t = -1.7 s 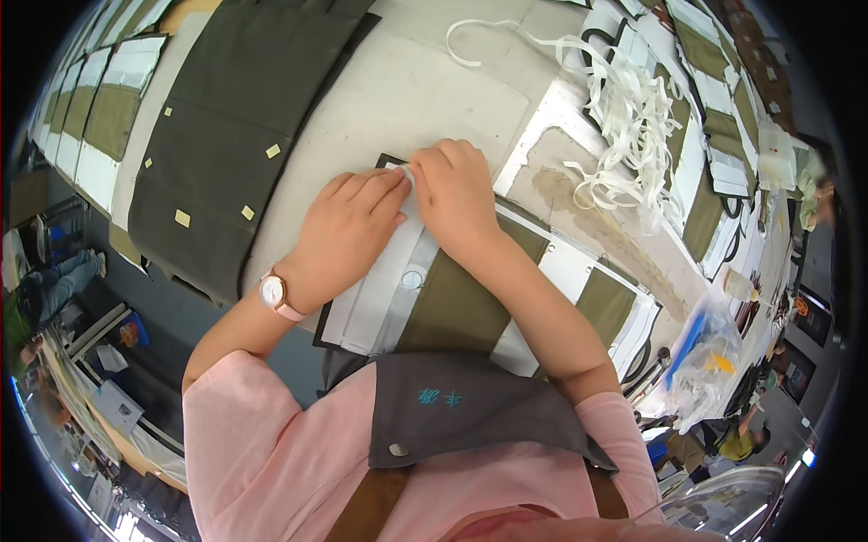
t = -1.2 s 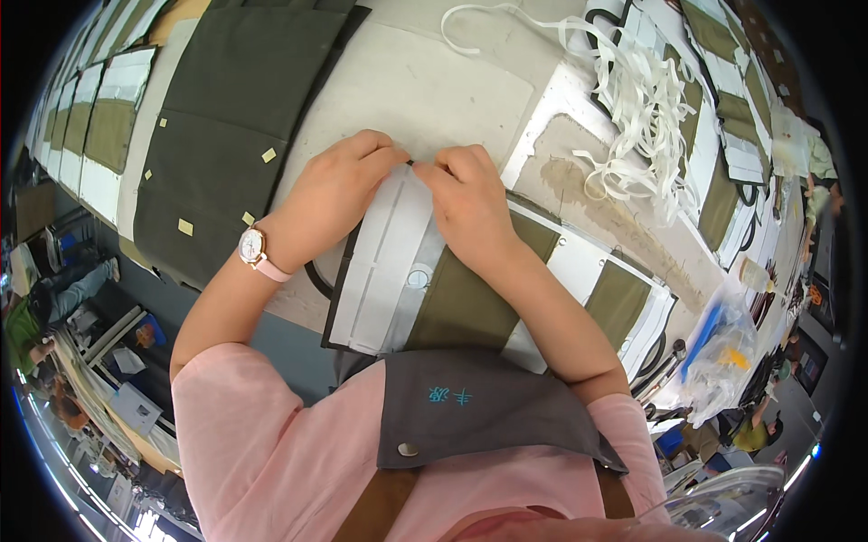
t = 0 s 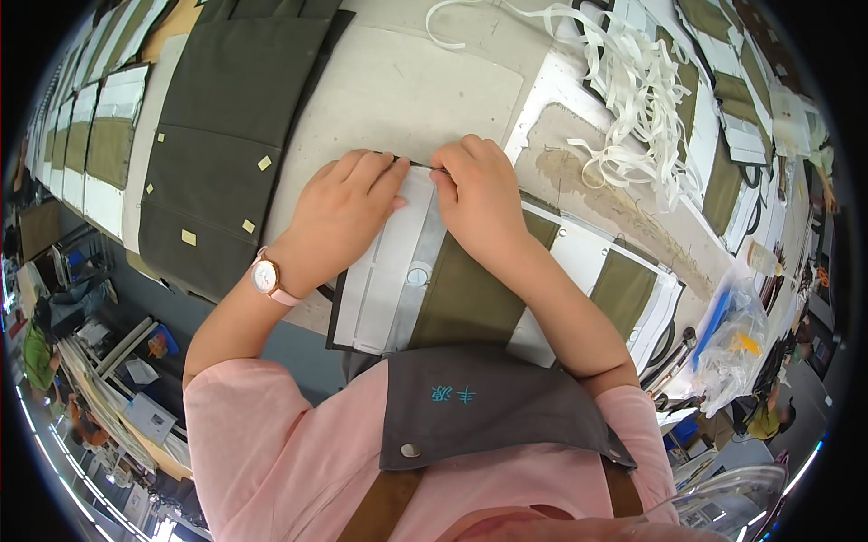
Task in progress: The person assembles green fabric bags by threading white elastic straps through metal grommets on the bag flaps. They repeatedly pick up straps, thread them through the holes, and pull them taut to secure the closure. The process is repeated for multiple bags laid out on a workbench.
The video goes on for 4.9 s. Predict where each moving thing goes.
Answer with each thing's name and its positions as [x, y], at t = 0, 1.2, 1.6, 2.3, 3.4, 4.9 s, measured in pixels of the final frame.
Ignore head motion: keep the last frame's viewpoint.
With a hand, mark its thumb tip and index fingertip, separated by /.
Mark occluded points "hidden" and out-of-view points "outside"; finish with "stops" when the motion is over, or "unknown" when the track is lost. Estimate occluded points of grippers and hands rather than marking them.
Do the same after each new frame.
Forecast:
left hand: [392, 203]/[407, 163] [426, 230]/[441, 184] [428, 229]/[448, 186] [430, 229]/[459, 187] [436, 217]/[457, 179] [436, 234]/[472, 199]
right hand: [440, 174]/[443, 171] [470, 185]/[477, 182] [463, 176]/[464, 177] [475, 195]/[476, 184] [474, 216]/[473, 204] [524, 240]/[529, 231]

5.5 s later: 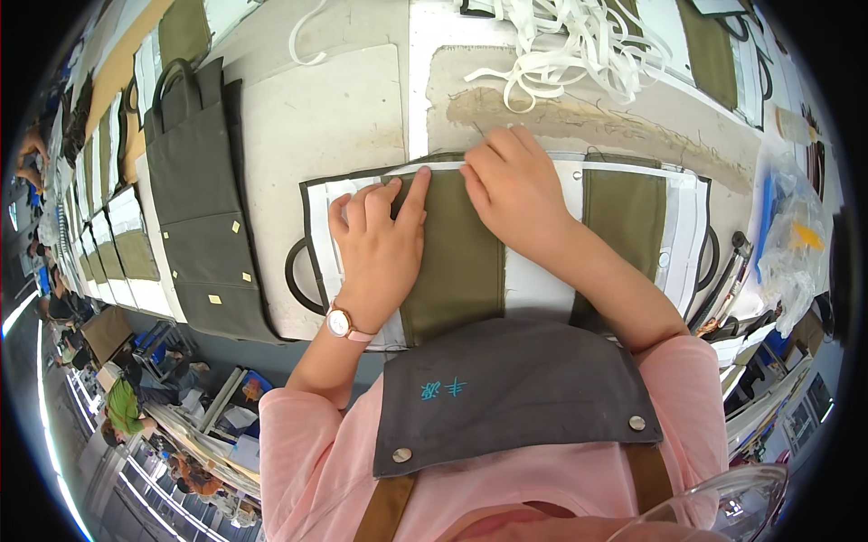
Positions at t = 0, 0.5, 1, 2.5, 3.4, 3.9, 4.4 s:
left hand: [413, 216]/[426, 173] [418, 216]/[424, 173] [415, 219]/[406, 176] [432, 218]/[419, 173] [476, 220]/[476, 174] [471, 214]/[456, 168] [489, 217]/[487, 171]
right hand: [477, 171]/[476, 168] [440, 171]/[434, 164] [452, 196]/[454, 194] [489, 187]/[461, 168] [506, 175]/[500, 168] [502, 196]/[486, 175] [511, 165]/[499, 156]

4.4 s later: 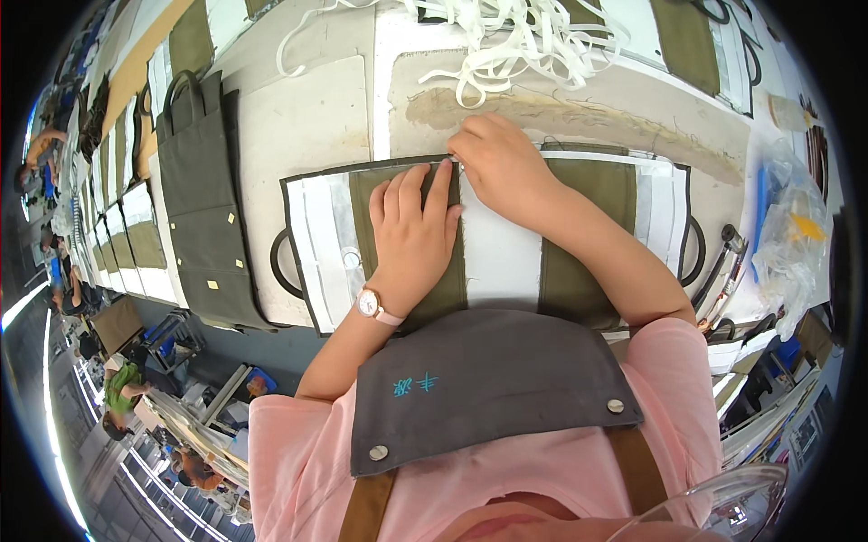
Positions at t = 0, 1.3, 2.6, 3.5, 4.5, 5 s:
olive green and white bag panel with black handles: [502, 234] [504, 237] [505, 234] [504, 238] [456, 243] [460, 243]
left hand: [454, 209]/[448, 165] [450, 204]/[453, 166] [473, 185]/[474, 160] [436, 190]/[430, 154] [442, 199]/[457, 170] [450, 185]/[467, 155]
right hand: [473, 159]/[460, 151] [487, 178]/[471, 164] [506, 157]/[503, 152] [521, 169]/[500, 156] [499, 147]/[500, 147] [511, 176]/[499, 167]

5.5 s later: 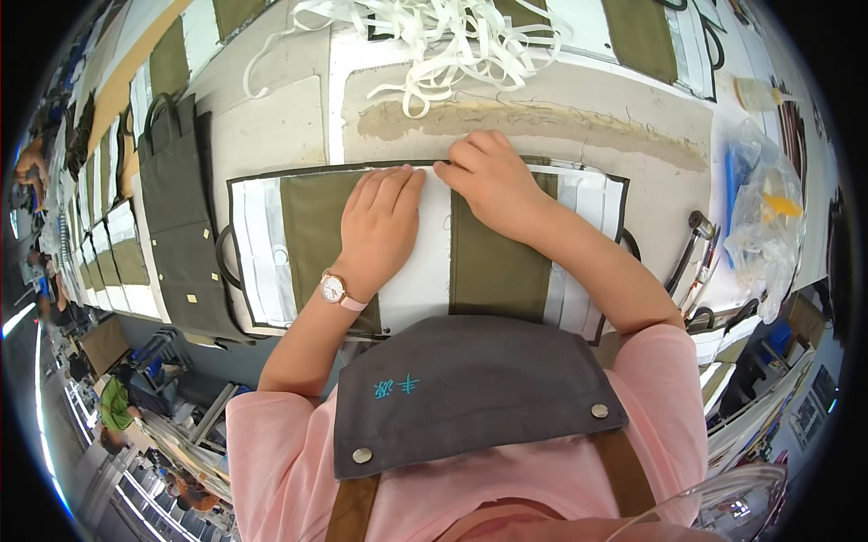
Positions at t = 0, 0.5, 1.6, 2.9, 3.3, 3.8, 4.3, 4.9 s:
left hand: [411, 200]/[423, 171] [447, 207]/[457, 170] [463, 211]/[476, 177] [436, 198]/[450, 168] [440, 203]/[461, 167] [468, 220]/[470, 169] [476, 218]/[475, 167] [452, 198]/[452, 156]
right hand: [460, 182]/[439, 170] [481, 173]/[473, 168] [499, 184]/[497, 169] [532, 189]/[527, 180] [526, 198]/[525, 183] [525, 190]/[524, 176] [496, 171]/[494, 160] [483, 182]/[479, 174]

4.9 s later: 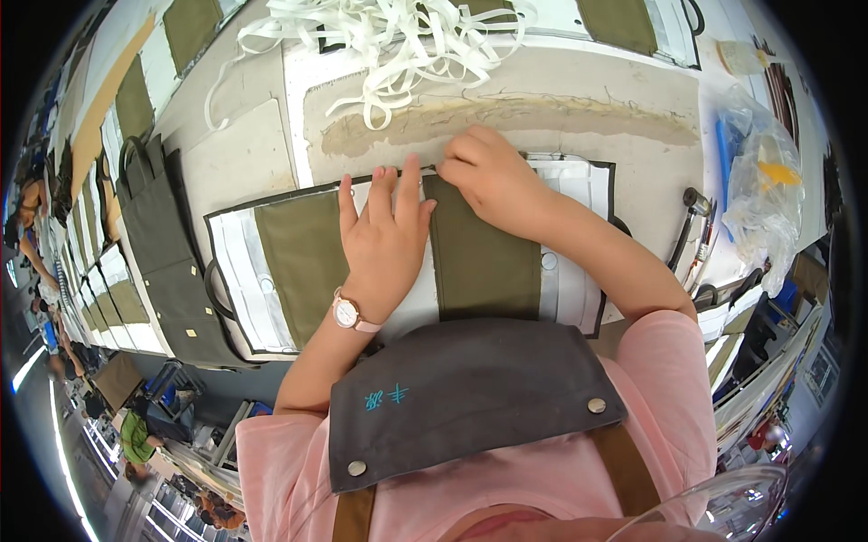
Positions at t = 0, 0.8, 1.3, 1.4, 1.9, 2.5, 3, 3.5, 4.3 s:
left hand: [429, 205]/[422, 163] [444, 213]/[453, 176] [446, 218]/[446, 173] [446, 216]/[445, 172] [475, 220]/[481, 176] [478, 222]/[464, 170] [498, 225]/[503, 179] [511, 217]/[515, 170] [509, 231]/[506, 175]
right hand: [459, 184]/[454, 178] [487, 165]/[480, 160] [491, 196]/[483, 185] [489, 192]/[478, 177] [509, 163]/[507, 155] [520, 192]/[505, 174] [530, 165]/[523, 153] [534, 167]/[528, 161] [537, 173]/[520, 156]

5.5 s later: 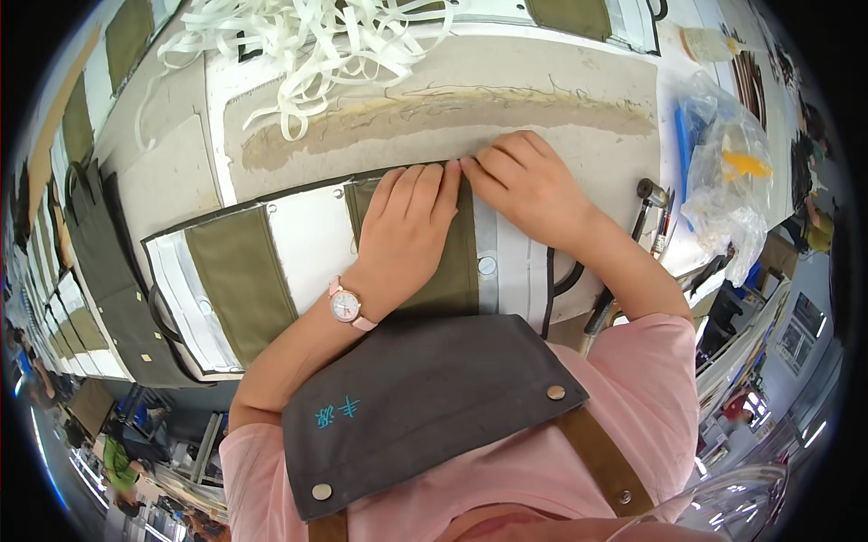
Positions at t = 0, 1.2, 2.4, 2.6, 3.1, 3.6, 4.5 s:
small metal hammer with black handle: [633, 237] [633, 237] [633, 237] [633, 237] [633, 237] [633, 237] [591, 156]
left hand: [446, 210]/[462, 171] [459, 210]/[485, 175] [459, 203]/[490, 168] [462, 200]/[499, 170] [460, 200]/[499, 168] [471, 201]/[489, 162] [385, 262]/[390, 218]
right hand: [492, 185]/[475, 164] [505, 162]/[497, 151] [528, 166]/[525, 154] [528, 170]/[523, 158] [523, 203]/[510, 170] [566, 205]/[572, 177] [585, 156]/[585, 161]

